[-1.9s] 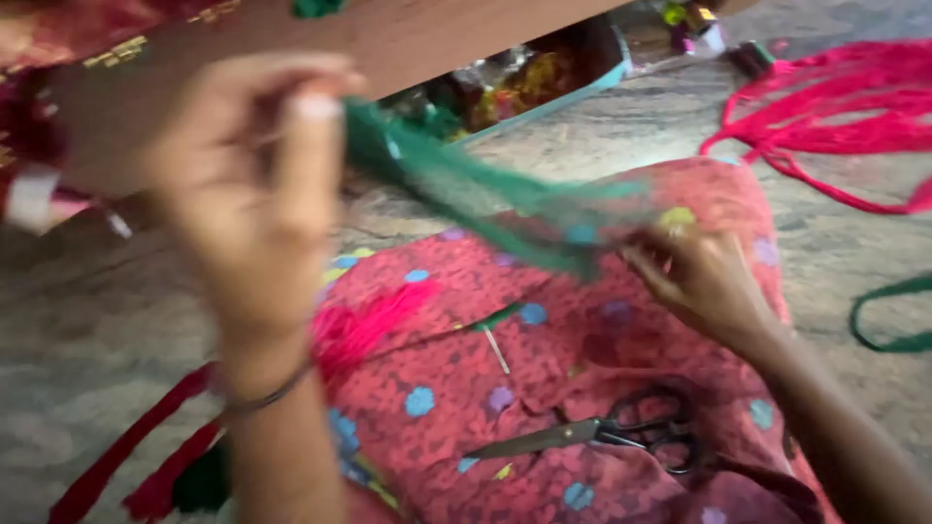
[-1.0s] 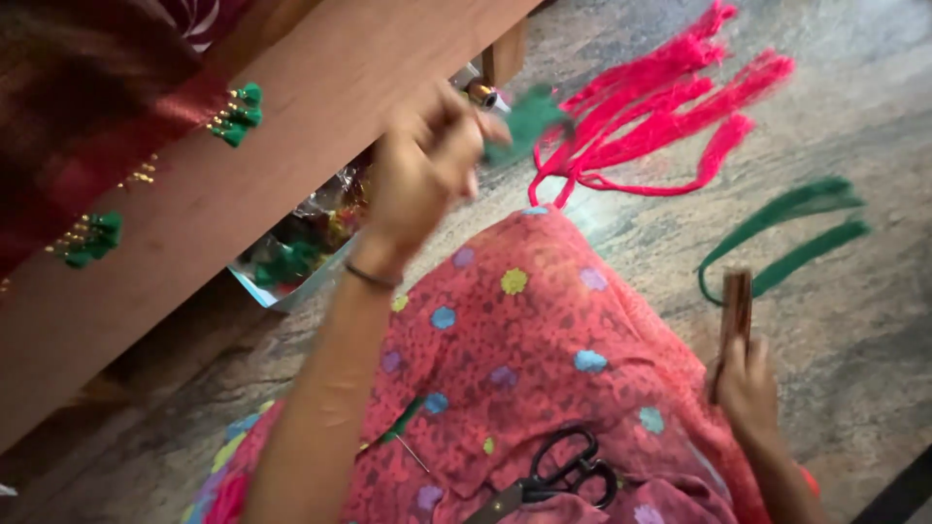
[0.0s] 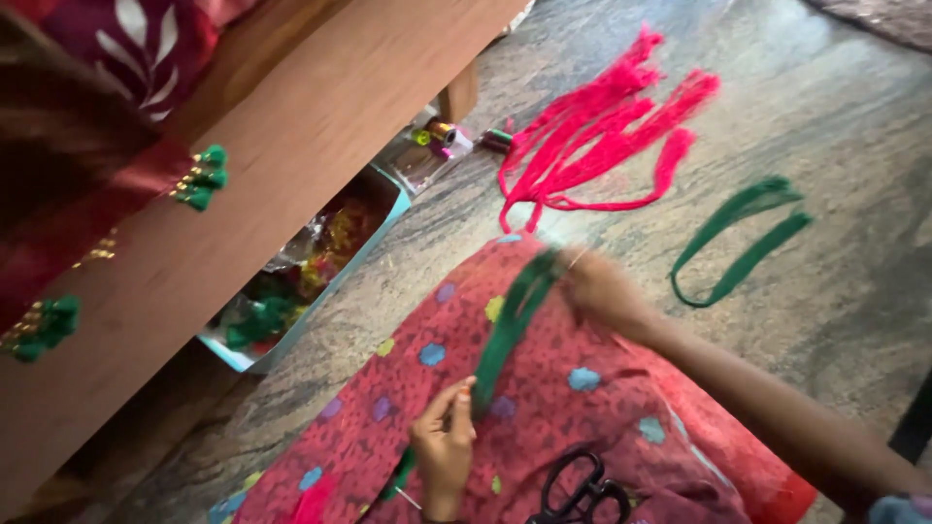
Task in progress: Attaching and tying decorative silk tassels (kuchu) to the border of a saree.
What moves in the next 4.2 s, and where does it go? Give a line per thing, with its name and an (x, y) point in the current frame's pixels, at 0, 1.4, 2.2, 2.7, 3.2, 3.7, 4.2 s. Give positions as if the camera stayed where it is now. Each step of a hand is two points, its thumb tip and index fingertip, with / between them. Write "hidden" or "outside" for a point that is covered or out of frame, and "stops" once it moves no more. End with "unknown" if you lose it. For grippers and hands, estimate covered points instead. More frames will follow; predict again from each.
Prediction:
dark brown comb: (565, 277) (531, 207) (547, 312) (548, 217) (527, 247) (561, 231) (576, 269)
left hand: (465, 397)/(470, 383) (452, 415)/(451, 400) (442, 407)/(439, 394) (448, 407)/(446, 395) (448, 409)/(445, 399) stops
right hand: (567, 278)/(553, 272) (553, 229)/(552, 220) (558, 356)/(556, 346) (555, 257)/(559, 266) (544, 277)/(535, 270) (571, 262)/(571, 252) (578, 295)/(569, 279)

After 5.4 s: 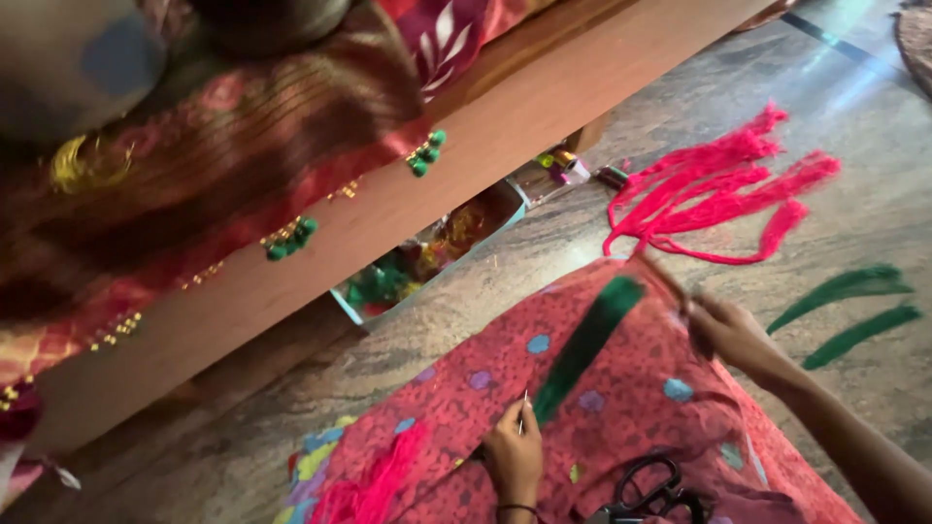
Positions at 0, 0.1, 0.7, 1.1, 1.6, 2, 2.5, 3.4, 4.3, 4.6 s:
green silk thread bundle: (585, 346) (580, 352) (452, 411) (407, 398) (376, 394) (251, 397) (246, 398) (237, 400) (227, 427) (185, 415)
dark brown comb: (670, 288) (642, 378) hidden hidden hidden hidden hidden hidden hidden hidden
left hand: (527, 405)/(528, 405) (516, 403)/(519, 408) (325, 402)/(332, 415) (177, 351)/(185, 342) (191, 360)/(195, 354) (184, 368)/(189, 358) (159, 376)/(165, 371) (185, 375)/(188, 372) (148, 390)/(115, 387) (169, 376)/(152, 344)
right hand: (687, 311)/(685, 330) (684, 389)/(684, 400) (435, 388)/(434, 386) (434, 362)/(430, 369) (359, 368)/(351, 359) (226, 354)/(221, 348) (198, 353)/(186, 347) (196, 349)/(189, 338) (183, 362)/(163, 352) (175, 371)/(163, 364)

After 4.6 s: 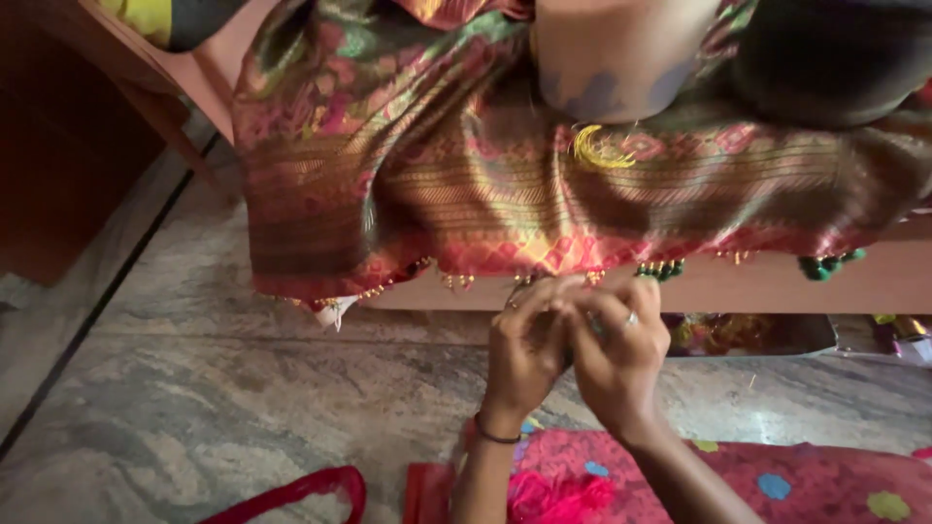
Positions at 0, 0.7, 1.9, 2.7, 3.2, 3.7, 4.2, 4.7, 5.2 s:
green silk thread bundle: (562, 342) (558, 369) (561, 353) (576, 181) (585, 175) (559, 411) (544, 383) (562, 330) (559, 364)
left hand: (560, 304)/(562, 274) (547, 283)/(565, 279) (549, 294)/(567, 293) (550, 301)/(570, 309) (545, 318)/(530, 280) (542, 319)/(523, 326) (540, 319)/(526, 322) (537, 317)/(550, 310) (540, 314)/(562, 313)
right hand: (571, 305)/(572, 295) (561, 263)/(553, 256) (566, 235)/(560, 237) (608, 304)/(600, 309) unknown

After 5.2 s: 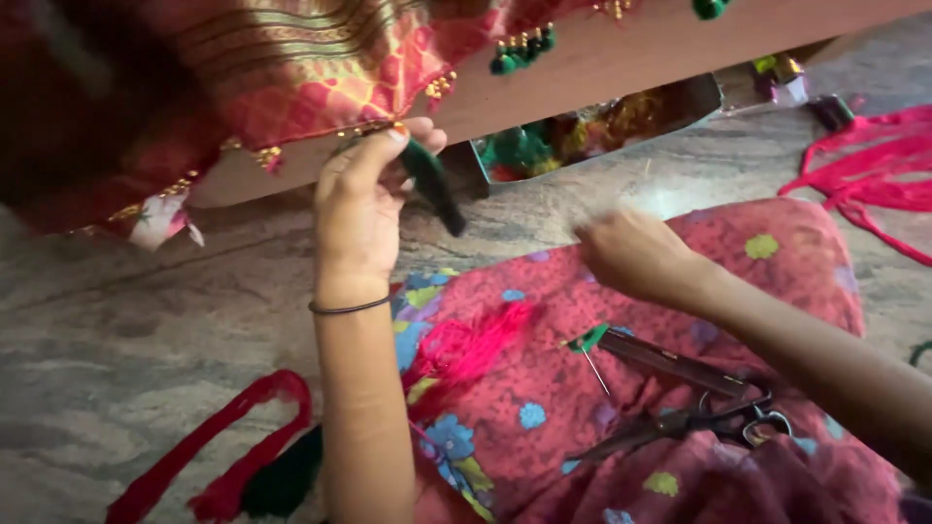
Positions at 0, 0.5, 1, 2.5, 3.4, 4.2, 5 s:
green silk thread bundle: (433, 185) (433, 206) (419, 208) (451, 174) (457, 197) (431, 180) (431, 189)
dark brown comb: (673, 365) (632, 305) (534, 308) (529, 147) (508, 159) stops
left hand: (394, 134)/(421, 129) (382, 153)/(413, 156) (392, 147)/(418, 149) (410, 139)/(418, 128) (419, 162)/(437, 163) (427, 177)/(437, 184) (413, 133)/(427, 134)
right hand: (589, 256)/(592, 245) (651, 318)/(631, 298) (576, 311)/(554, 314) (493, 125)/(458, 128) (525, 272)/(514, 273) (411, 131)/(398, 150) (470, 63)/(457, 49)

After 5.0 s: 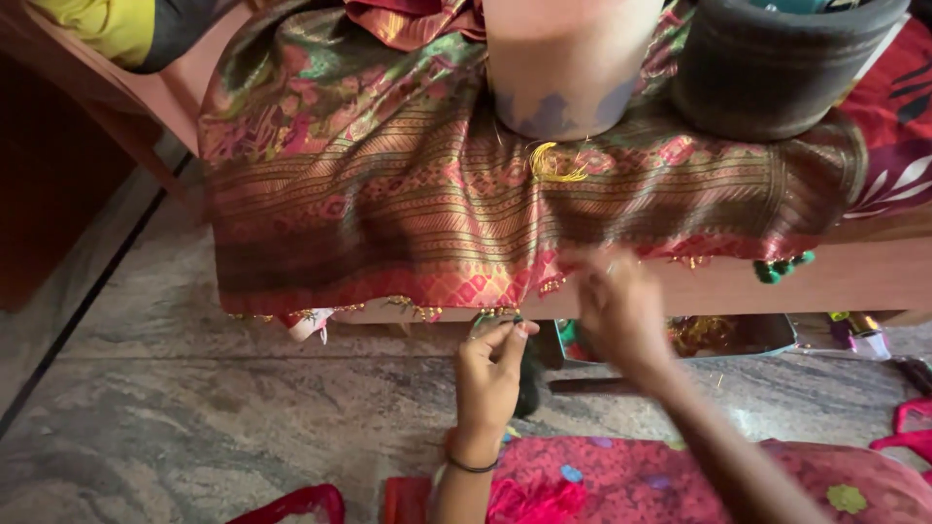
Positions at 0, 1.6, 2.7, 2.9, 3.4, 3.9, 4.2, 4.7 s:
green silk thread bundle: (527, 376) (552, 371) (541, 369) (536, 380) (550, 372) (518, 361) (536, 381) (531, 371)

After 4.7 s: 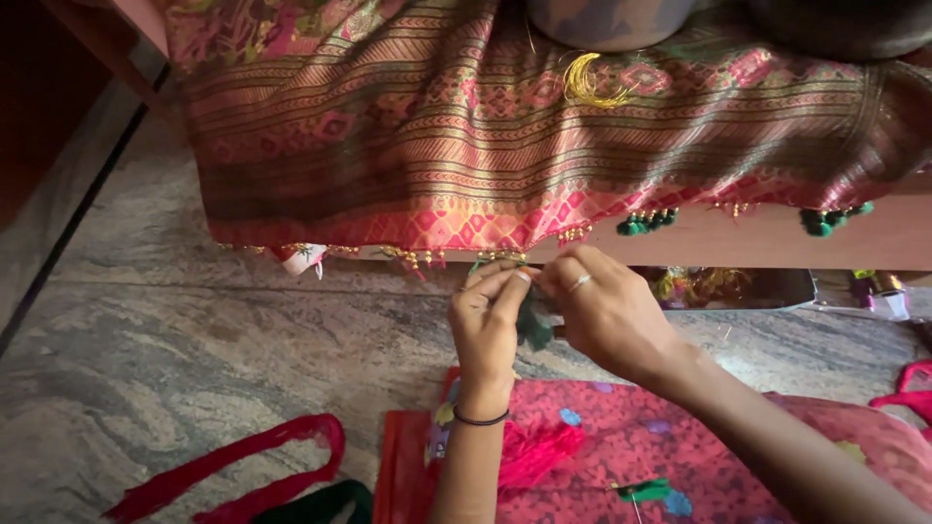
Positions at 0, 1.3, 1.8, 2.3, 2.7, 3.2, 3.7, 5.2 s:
green silk thread bundle: (532, 320) (516, 290) (536, 333) (527, 330) (533, 323) (515, 314) (554, 329) (550, 326)
right hand: (556, 289)/(554, 275) (568, 284)/(535, 267) (542, 278)/(513, 256) (550, 276)/(541, 272) (558, 283)/(552, 269) (488, 265)/(486, 253) (545, 292)/(536, 276) (555, 278)/(545, 260)

